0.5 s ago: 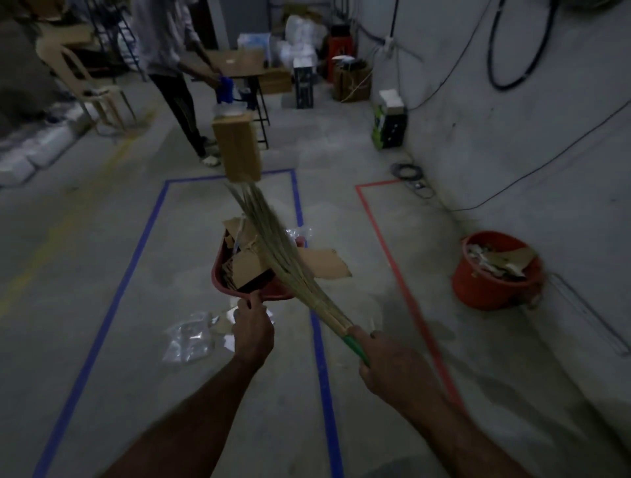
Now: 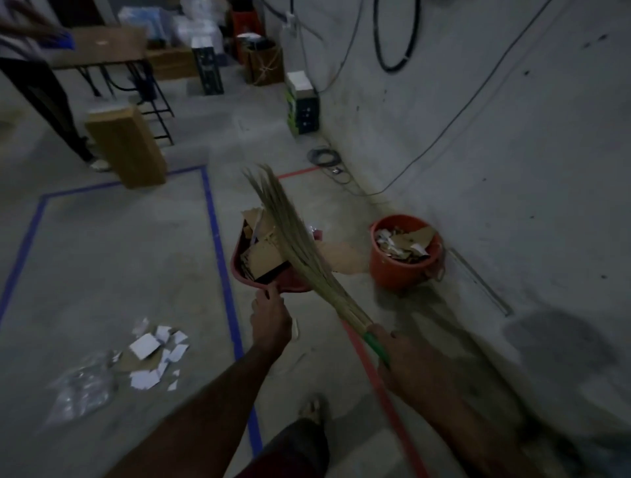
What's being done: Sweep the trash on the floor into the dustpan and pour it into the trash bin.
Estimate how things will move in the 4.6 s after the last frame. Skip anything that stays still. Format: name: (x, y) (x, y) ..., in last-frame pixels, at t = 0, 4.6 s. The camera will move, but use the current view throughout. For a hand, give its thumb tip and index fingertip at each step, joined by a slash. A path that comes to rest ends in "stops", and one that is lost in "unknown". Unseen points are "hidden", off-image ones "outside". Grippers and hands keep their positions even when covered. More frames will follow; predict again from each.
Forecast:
red dustpan: (266, 264) (407, 227)
grass broom with green handle: (315, 268) (424, 225)
bunch of cardboard scraps: (271, 251) (408, 243)
left hand: (279, 302)/(277, 292) (407, 241)/(403, 237)
right hand: (376, 356)/(367, 323) (460, 241)/(458, 240)

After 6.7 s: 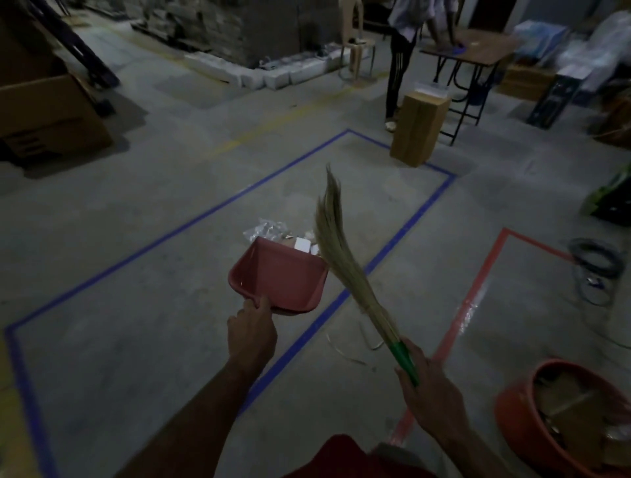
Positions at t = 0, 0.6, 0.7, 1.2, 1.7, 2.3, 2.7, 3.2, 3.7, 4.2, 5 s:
red dustpan: (279, 276) (215, 228) (211, 217) (217, 177) (227, 188) (235, 204) (249, 218) (248, 228) (272, 239) (279, 250) (272, 248)
grass broom with green handle: (355, 278) (274, 218) (269, 207) (272, 186) (261, 196) (269, 220) (283, 220) (311, 241) (302, 243) (293, 245) (281, 241)
clear plastic bag: (266, 231) (266, 231) (266, 231) (266, 231) (266, 231) (266, 231) (266, 231) (266, 231) (282, 249) (284, 248) (273, 242)
flat brown cardboard piece: (299, 248) (299, 248) (299, 248) (299, 248) (299, 248) (299, 248) (299, 248) (299, 248) (294, 239) (300, 221) (300, 221)
white paper scraps: (313, 246) (313, 246) (313, 246) (313, 246) (313, 246) (313, 246) (313, 246) (313, 246) (296, 254) (311, 248) (311, 248)
left hand: (260, 326)/(262, 308) (201, 273)/(203, 259) (196, 255)/(198, 243) (204, 196)/(205, 190) (214, 202)/(217, 199) (221, 214)/(224, 211) (232, 224)/(236, 222) (233, 229)/(237, 229) (259, 240)/(265, 238) (267, 252)/(272, 251) (259, 257)/(264, 253)
right hand: (400, 369)/(409, 338) (308, 271)/(313, 252) (301, 253)/(306, 237) (292, 216)/(297, 208) (265, 216)/(270, 213) (265, 235)/(269, 233) (274, 241)/(281, 236) (307, 259)/(313, 255) (297, 262)/(304, 258) (287, 263)/(295, 262) (274, 256)/(282, 255)

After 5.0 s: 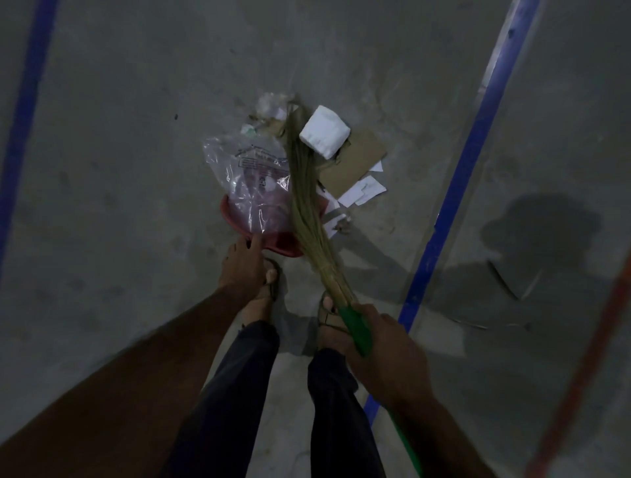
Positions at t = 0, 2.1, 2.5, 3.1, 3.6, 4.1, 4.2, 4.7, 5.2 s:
red dustpan: (268, 215) (315, 201) (291, 198) (286, 188) (282, 175) (284, 188) (286, 189) (284, 191) (269, 182)
grass broom with green handle: (315, 241) (354, 249) (373, 277) (421, 228) (369, 155) (354, 195) (350, 200) (330, 215) (321, 223)
clear plastic bag: (251, 177) (306, 156) (300, 165) (327, 179) (323, 186) (320, 213) (318, 214) (334, 214) (341, 218)
white foam block: (324, 131) (334, 121) (329, 134) (334, 132) (327, 132) (306, 150) (304, 149) (297, 154) (276, 128)
flat brown cardboard piece: (352, 163) hidden (334, 193) (325, 191) (316, 191) (290, 206) (291, 207) hidden hidden
left hand: (258, 263)/(258, 240) (295, 241)/(298, 225) (279, 242)/(281, 226) (273, 237)/(274, 222) (277, 223)/(277, 210) (282, 238)/(285, 223) (283, 240)/(285, 225) (285, 237)/(285, 228) (273, 266)/(273, 242)
right hand: (341, 332)/(353, 301) (383, 344)/(389, 301) (404, 405)/(423, 358) (441, 361)/(454, 313) (398, 233)/(399, 197) (377, 278)/(382, 240) (372, 288)/(377, 248) (349, 299)/(355, 266) (353, 352)/(361, 307)

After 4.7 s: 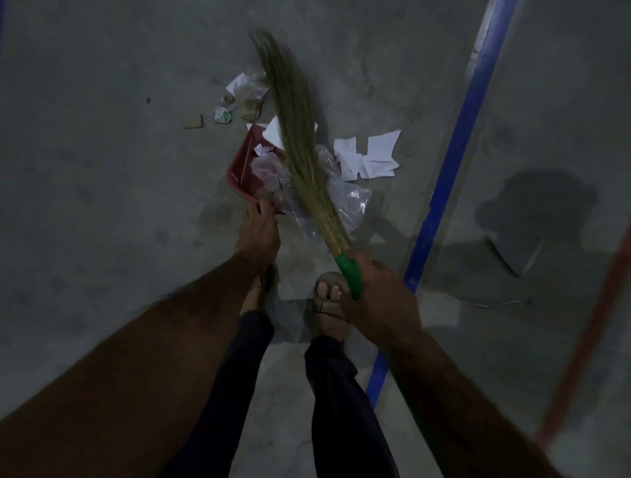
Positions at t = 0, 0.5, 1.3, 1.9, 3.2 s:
red dustpan: (268, 172) (247, 160) hidden hidden hidden
grass broom with green handle: (315, 192) (302, 197) hidden hidden hidden
white foam block: (281, 133) (249, 100) hidden hidden hidden
left hand: (272, 222)/(271, 213) (258, 251)/(256, 227) unknown
right hand: (341, 283)/(346, 247) (345, 339)/(352, 290) unknown

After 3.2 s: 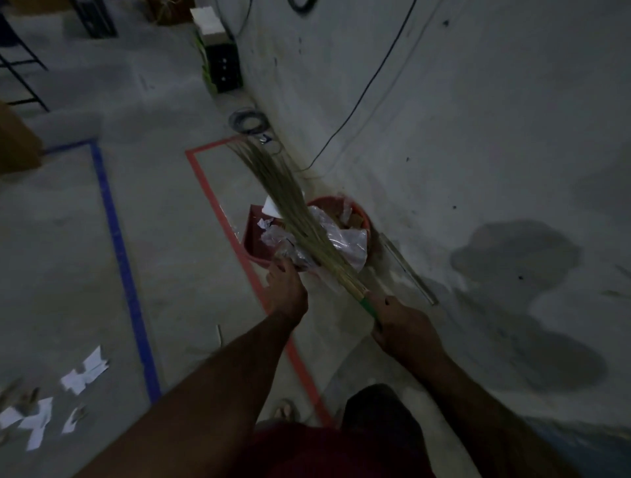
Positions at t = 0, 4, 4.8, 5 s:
red dustpan: (278, 237) (306, 222) (299, 214) (295, 218)
grass broom with green handle: (317, 241) (344, 227) (365, 212) (364, 213)
clear plastic bag: (325, 241) (342, 227) stops
white foam block: (272, 207) (313, 221) stops
left hand: (290, 288)/(288, 266) (310, 246)/(307, 239) (303, 240)/(297, 229) (301, 245)/(292, 233)
right hand: (382, 336)/(369, 302) (363, 230)/(365, 232) (405, 230)/(402, 226) (400, 238)/(397, 230)

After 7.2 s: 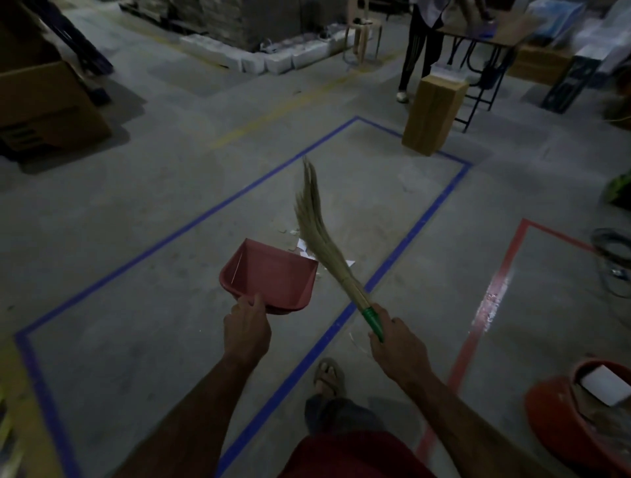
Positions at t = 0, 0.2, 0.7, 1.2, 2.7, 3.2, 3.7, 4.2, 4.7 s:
red dustpan: (269, 277) (262, 239) (252, 194) (256, 203) (269, 235) (268, 243) (272, 240) (278, 236) (305, 264)
grass broom with green handle: (332, 258) (315, 225) (308, 208) (302, 203) (306, 234) (322, 258) (320, 251) (342, 281) (344, 314)
white paper scraps: (317, 254) (317, 254) (317, 254) (317, 254) (308, 247) (307, 254) (300, 251) stops
left hand: (256, 319)/(257, 303) (246, 273)/(249, 260) (241, 215)/(242, 207) (240, 216)/(244, 213) (256, 243)/(258, 240) (254, 252)/(257, 249) (256, 250)/(258, 247) (262, 245)/(264, 242) (284, 270)/(288, 268)
right hand: (372, 332)/(379, 301) (349, 282)/(353, 259) (322, 234)/(328, 229) (306, 228)/(314, 222) (304, 261)/(309, 252) (313, 280)/(322, 273) (309, 276)/(320, 267) (320, 297)/(335, 297) (322, 328)/(335, 331)

